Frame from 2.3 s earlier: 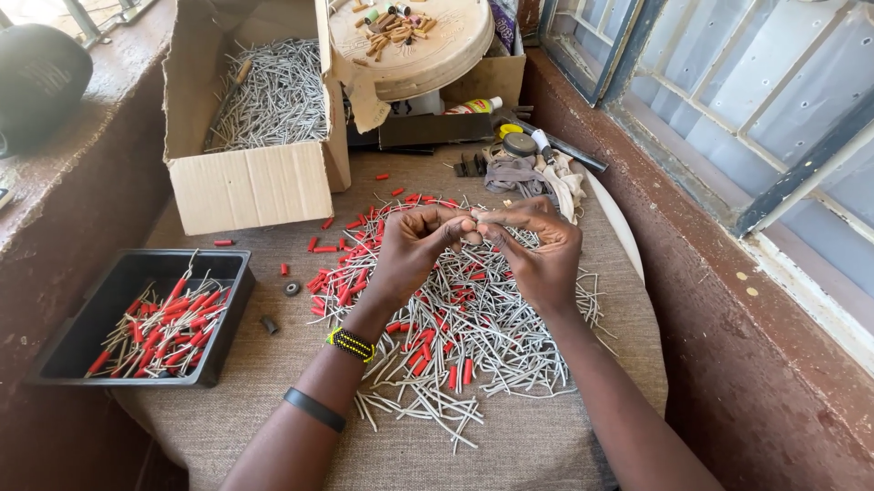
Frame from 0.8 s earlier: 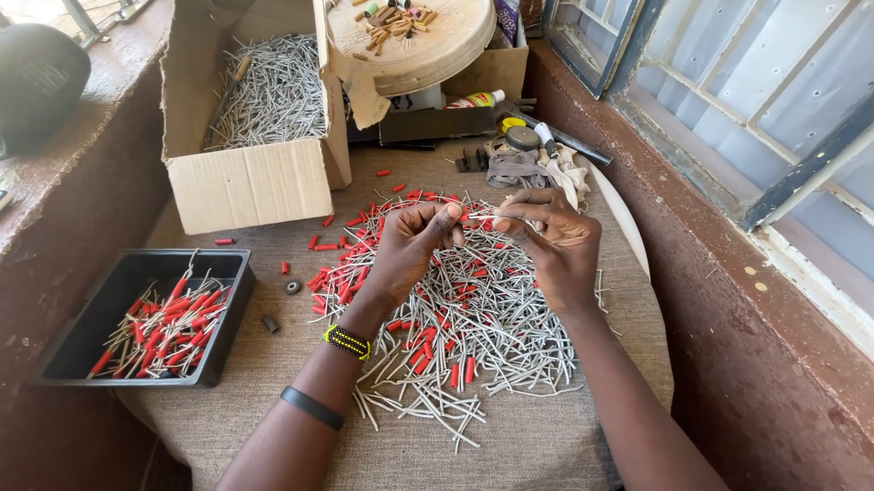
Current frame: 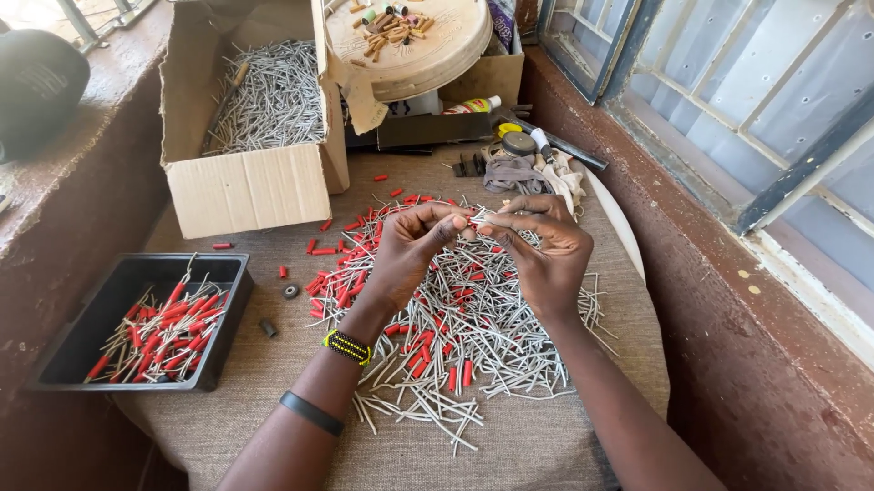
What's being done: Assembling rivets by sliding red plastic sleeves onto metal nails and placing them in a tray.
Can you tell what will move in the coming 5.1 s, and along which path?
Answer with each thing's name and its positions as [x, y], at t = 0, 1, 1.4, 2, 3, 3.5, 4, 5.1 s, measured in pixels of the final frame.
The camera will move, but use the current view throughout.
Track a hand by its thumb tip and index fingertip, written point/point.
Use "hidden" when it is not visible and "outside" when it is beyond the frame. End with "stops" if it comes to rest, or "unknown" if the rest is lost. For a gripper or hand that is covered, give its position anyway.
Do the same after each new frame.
left hand: [467, 218]/[474, 215] [475, 234]/[469, 218] [471, 230]/[466, 215] [174, 280]/[177, 300] [345, 223]/[367, 208] [390, 240]/[391, 239] [373, 198]/[376, 189] [428, 220]/[422, 213]
right hand: [480, 226]/[490, 216] [486, 224]/[492, 214] [483, 226]/[501, 194] [491, 227]/[486, 223] [504, 220]/[494, 214] [495, 226]/[485, 223] [500, 326]/[499, 298] [486, 243]/[484, 232]

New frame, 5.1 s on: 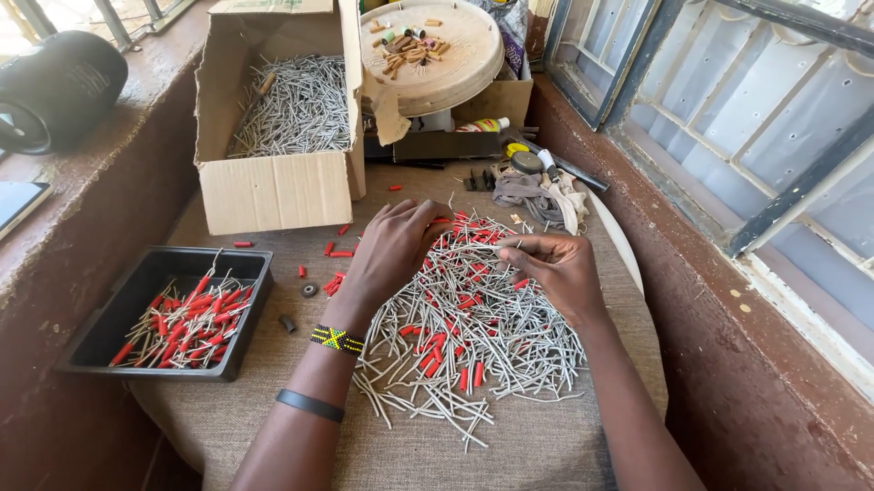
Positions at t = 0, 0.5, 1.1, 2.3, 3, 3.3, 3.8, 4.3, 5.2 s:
red plastic sleeve: [441, 221] [475, 248] [493, 250] [496, 245] [506, 251] [498, 243] [497, 244] [498, 248] [504, 248]
grey metal nails: [485, 247] [505, 239] [507, 249] [517, 239] stops
left hand: [451, 227]/[446, 221] [483, 260]/[482, 239] [494, 260]/[499, 239] [490, 251]/[502, 240] [496, 254]/[511, 250] [488, 246]/[503, 243] [488, 247]/[501, 240] [490, 250]/[503, 244] [493, 252]/[507, 246]
right hand: [503, 252]/[501, 242] [524, 244]/[526, 234] [509, 250]/[512, 240] [536, 242]/[534, 236] [523, 245]/[523, 238] [541, 241]/[540, 237] [537, 239]/[538, 235] [522, 248]/[521, 244] [523, 248]/[525, 242]

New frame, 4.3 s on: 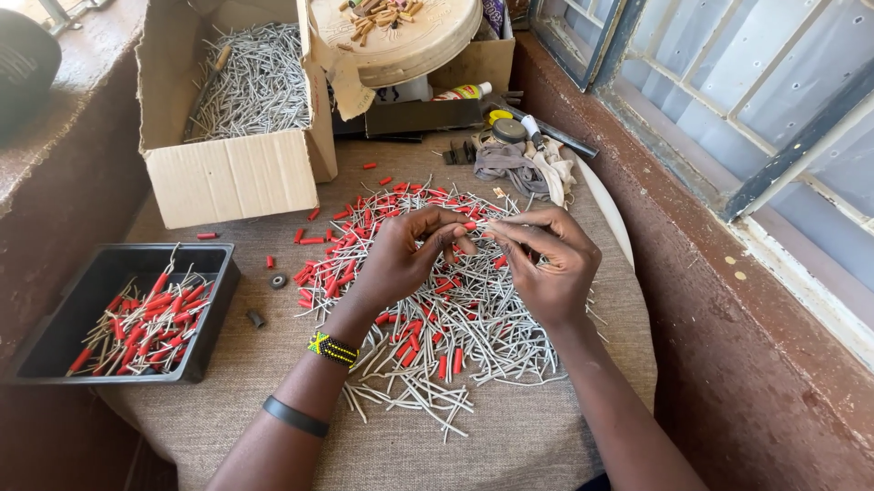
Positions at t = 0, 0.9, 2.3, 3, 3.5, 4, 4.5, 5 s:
left hand: [461, 229]/[475, 222] [464, 231]/[479, 224] [185, 296]/[153, 247] [446, 242]/[461, 247] [462, 255]/[463, 246] [454, 249]/[458, 250] [445, 221]/[444, 216] [446, 218]/[441, 215]
right hand: [494, 225]/[491, 221] [496, 225]/[498, 219] [505, 225]/[508, 210] [521, 212]/[519, 197] [522, 215]/[515, 192] [498, 280]/[487, 278] [477, 290]/[480, 281] [478, 286]/[470, 285]

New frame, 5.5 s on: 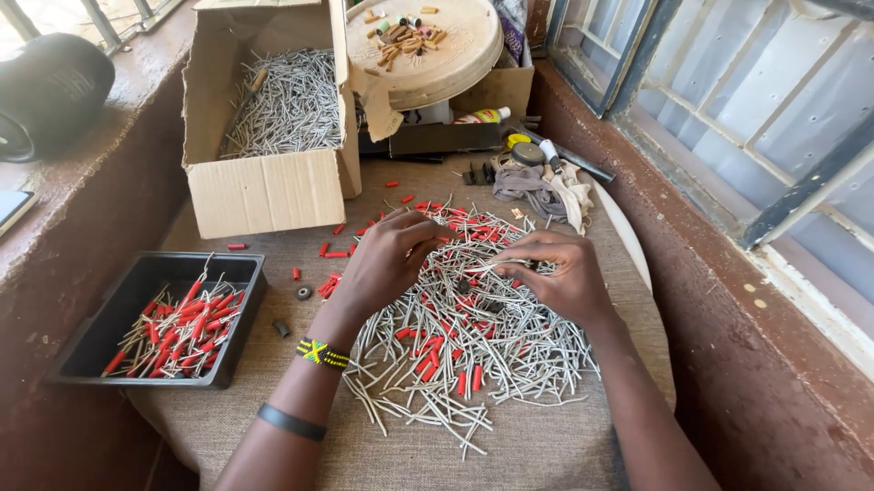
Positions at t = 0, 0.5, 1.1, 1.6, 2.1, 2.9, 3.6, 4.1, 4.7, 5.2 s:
red plastic sleeve: [444, 240] [471, 257] [476, 257] [485, 259] [477, 251] [482, 251] [483, 254] [491, 260] [482, 254] [474, 245]
grey metal nails: [485, 267] [497, 256] [501, 254] [504, 259] [500, 250] [501, 250] [498, 254] [500, 260] [498, 253] [495, 244]
left hand: [447, 241]/[451, 240] [472, 262]/[478, 251] [476, 262]/[484, 250] [477, 257]/[490, 253] [469, 249]/[480, 246] [477, 252]/[485, 243] [476, 252]/[485, 250] [484, 262]/[494, 260] [476, 253]/[487, 250] [466, 242]/[476, 242]
right hand: [499, 269]/[494, 260] [513, 254]/[512, 246] [517, 249]/[515, 244] [506, 259]/[503, 252] [520, 252]/[520, 244] [514, 254]/[513, 251] [519, 252]/[508, 257] [513, 250]/[506, 251] [508, 261]/[507, 250] [525, 248]/[520, 247]

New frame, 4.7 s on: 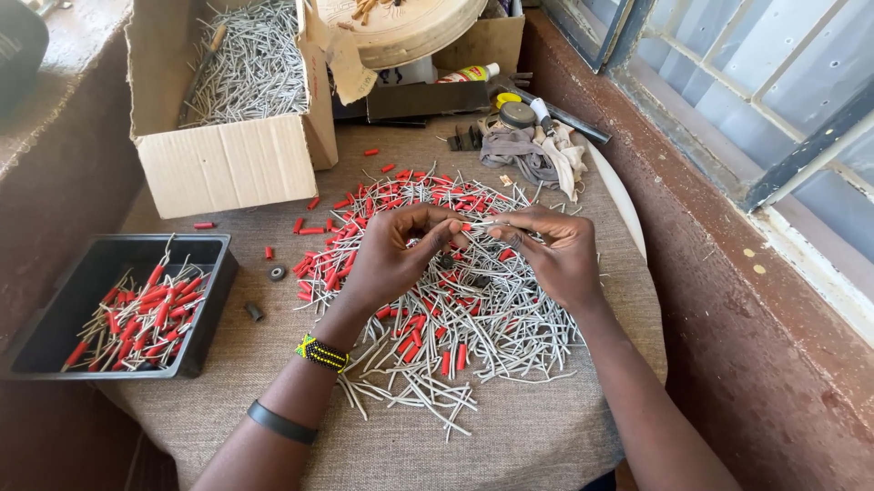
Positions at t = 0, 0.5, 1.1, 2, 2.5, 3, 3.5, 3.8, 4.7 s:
red plastic sleeve: [464, 226] [456, 217] [455, 214] [478, 232] [389, 221] hidden hidden hidden hidden
left hand: [458, 226]/[469, 222] [446, 214]/[458, 213] [445, 213]/[457, 211] [473, 238]/[480, 226] [392, 230]/[396, 213] [145, 234]/[143, 234] [413, 212]/[426, 215] [435, 208]/[440, 202] [365, 153]/[377, 145]
right hand: [493, 233]/[492, 221] [510, 219]/[505, 218] [515, 216]/[505, 215] [511, 223]/[503, 215] [522, 214]/[520, 199] [520, 214]/[504, 212] [501, 225]/[485, 217] [499, 228]/[489, 216] [491, 284]/[483, 284]

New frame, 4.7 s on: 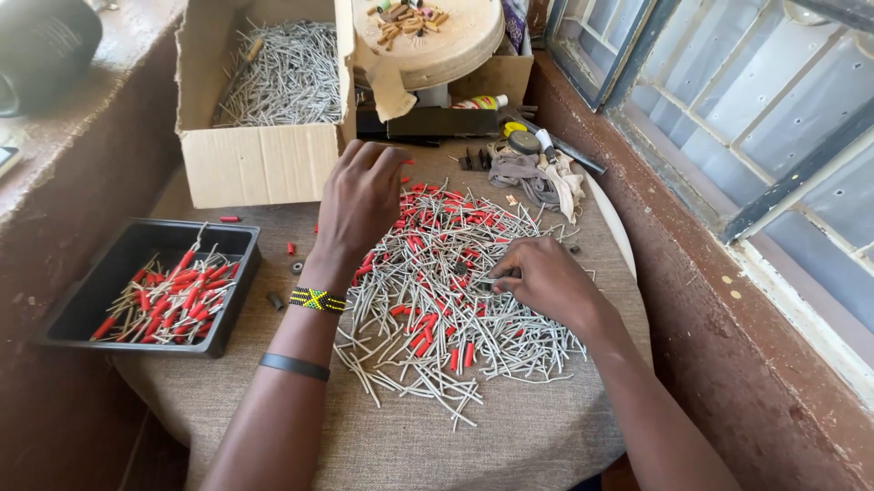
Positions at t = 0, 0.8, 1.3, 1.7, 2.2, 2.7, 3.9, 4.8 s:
red plastic sleeve: [408, 162] [436, 202] [454, 228] [463, 231] [467, 234] stops
grey metal nails: hidden [518, 203] [477, 227] [479, 232] [482, 236] stops
left hand: [395, 165]/[407, 159] [442, 191]/[439, 187] [458, 232]/[459, 222] [462, 235]/[470, 225] [464, 237]/[472, 229] [468, 238]/[472, 228] [474, 245]/[483, 233] [467, 236]/[480, 234]
right hand: [499, 292]/[492, 292] [514, 204]/[507, 194] [492, 234]/[486, 225] [490, 235]/[484, 227] [488, 240]/[483, 228] [484, 237]/[479, 231] [481, 232]/[492, 231] [509, 225]/[497, 231]

